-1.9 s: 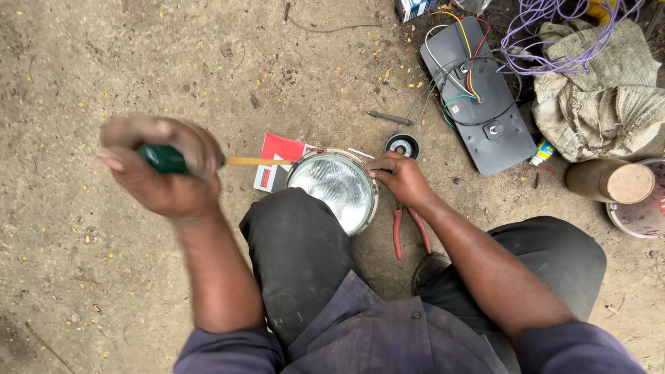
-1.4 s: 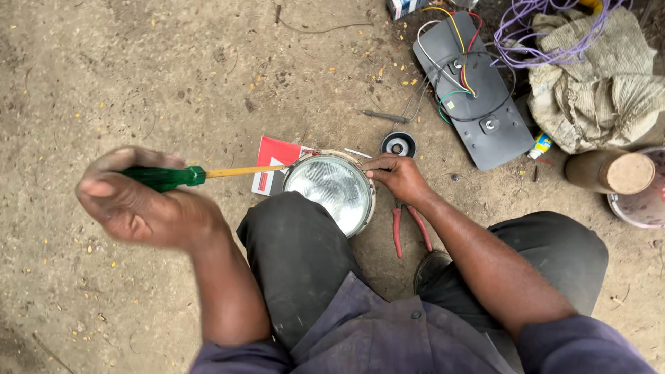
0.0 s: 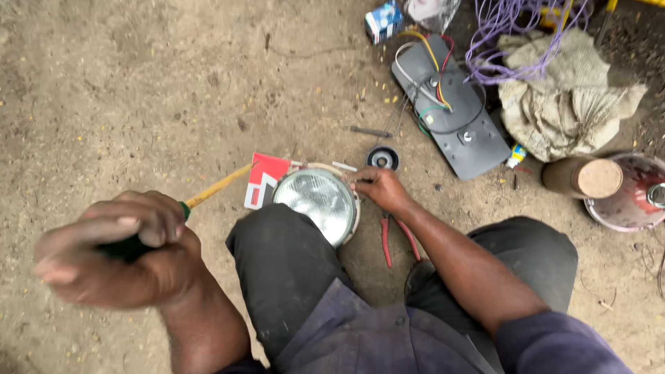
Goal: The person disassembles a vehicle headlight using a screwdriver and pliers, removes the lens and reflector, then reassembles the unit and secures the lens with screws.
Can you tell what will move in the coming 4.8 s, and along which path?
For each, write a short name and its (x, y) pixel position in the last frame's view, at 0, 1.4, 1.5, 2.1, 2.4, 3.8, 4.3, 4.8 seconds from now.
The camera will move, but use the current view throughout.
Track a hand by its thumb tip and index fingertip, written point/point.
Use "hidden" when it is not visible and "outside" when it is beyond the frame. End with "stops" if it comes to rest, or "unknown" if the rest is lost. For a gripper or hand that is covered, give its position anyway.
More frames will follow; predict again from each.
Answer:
green-handled screwdriver with yellow shaft: (182, 212) (327, 204) (329, 197) (336, 193) (340, 199) (301, 257) (327, 271) (335, 285)
round glass headlight with metal rim: (316, 205) (313, 210) (311, 211) (306, 211) (308, 213) (331, 209) (337, 206) (338, 216)
left hand: (92, 237)/(139, 213) (253, 208)/(299, 183) (272, 220)/(298, 179) (267, 193)/(298, 167) (283, 209)/(292, 171) (287, 297)/(275, 270) (312, 322)/(314, 276) (328, 330)/(324, 290)
right hand: (351, 189)/(348, 181) (344, 194)/(341, 187) (344, 194)/(341, 187) (339, 194)/(336, 185) (342, 196)/(338, 185) (356, 197)/(348, 189) (354, 210)/(350, 187) (349, 216)/(350, 202)

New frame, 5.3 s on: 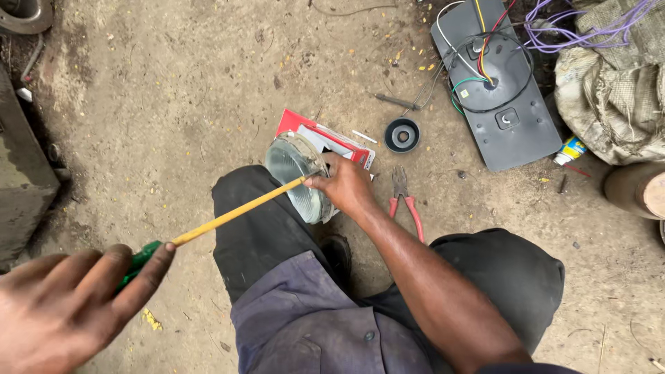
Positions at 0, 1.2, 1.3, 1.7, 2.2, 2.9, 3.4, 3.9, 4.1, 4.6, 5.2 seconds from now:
green-handled screwdriver with yellow shaft: (182, 240) (186, 245) (180, 231) (188, 224) (183, 233) (195, 234) (208, 218) (211, 214) (205, 232) (202, 234) (220, 210)
round glass headlight with metal rim: (300, 177) (304, 173) (303, 171) (307, 165) (302, 170) (309, 174) (322, 170) stops
left hand: (150, 281)/(177, 240) (144, 276)/(145, 251) (142, 268)/(155, 238) (152, 259)/(153, 234) (129, 273)/(160, 240) (156, 270)/(164, 235) (161, 249)/(171, 227) (177, 254)/(187, 218) (205, 243)/(202, 218) (184, 247)/(177, 227) (162, 246)/(201, 214)
right hand: (307, 186)/(320, 162) (309, 181)/(325, 159) (309, 180)/(327, 157) (312, 179)/(330, 154) (312, 180)/(328, 157) (318, 183)/(330, 164) (328, 179)/(342, 160) (336, 177)/(351, 160) stops

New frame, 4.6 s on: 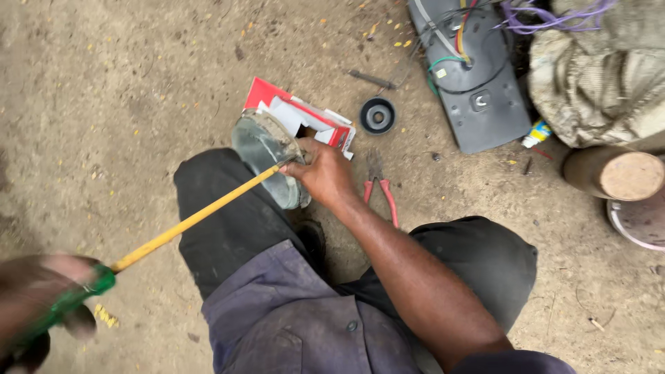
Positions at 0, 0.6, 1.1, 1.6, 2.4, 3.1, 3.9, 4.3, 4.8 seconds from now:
green-handled screwdriver with yellow shaft: (130, 260) (149, 231) (175, 70) (264, 53) (198, 85) (186, 40) (135, 33) (130, 42) (12, 99)
round glass headlight with metal rim: (271, 159) (269, 164) (279, 143) (282, 136) (244, 90) (192, 120) (149, 117) (149, 117) (155, 114)
red and white cardboard box: (299, 116) (299, 116) (299, 116) (190, 120) (188, 169) stops
left hand: (107, 282)/(91, 257) (74, 290)/(123, 241) (163, 121)/(142, 115) (272, 81)/(252, 80) (212, 105)/(215, 118) (194, 67)/(192, 68) (121, 41)/(102, 30) (119, 47)/(100, 36) outside
right hand: (283, 171)/(293, 150) (283, 171)/(295, 149) (317, 121)/(321, 113) (304, 156)/(326, 159) (266, 49)/(272, 27) (404, 115)/(414, 107) (303, 112)/(304, 104) (299, 114)/(302, 107) (292, 114)/(294, 105)

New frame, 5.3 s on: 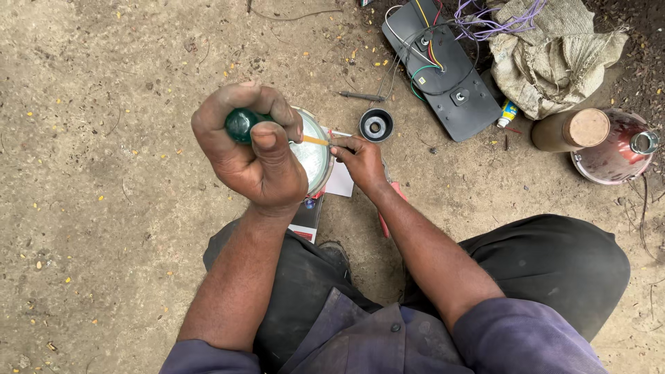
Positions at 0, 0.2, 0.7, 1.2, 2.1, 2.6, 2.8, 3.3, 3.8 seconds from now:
green-handled screwdriver with yellow shaft: (275, 133) (280, 126) (352, 73) (351, 108) (366, 128) (352, 133) (346, 135) (333, 140) (334, 143)
round glass headlight with metal rim: (289, 154) (291, 151) (300, 138) (331, 135) (331, 148) (294, 162) (303, 186) (297, 183) (292, 187)
left hand: (270, 138)/(250, 97) (277, 130)/(255, 84) (299, 14)/(334, 13) (320, 83)/(313, 49) (347, 77)/(345, 60) (346, 84)/(352, 89) (345, 100)/(354, 124) (299, 81)/(330, 101) (320, 110)/(340, 96)
right hand: (332, 149)/(331, 142) (332, 150)/(331, 142) (343, 133)/(342, 125) (341, 143)/(339, 138) (325, 149)/(341, 131) (322, 159)/(336, 141) (320, 170)/(333, 149) (311, 180)/(328, 163) (302, 192)/(324, 158)

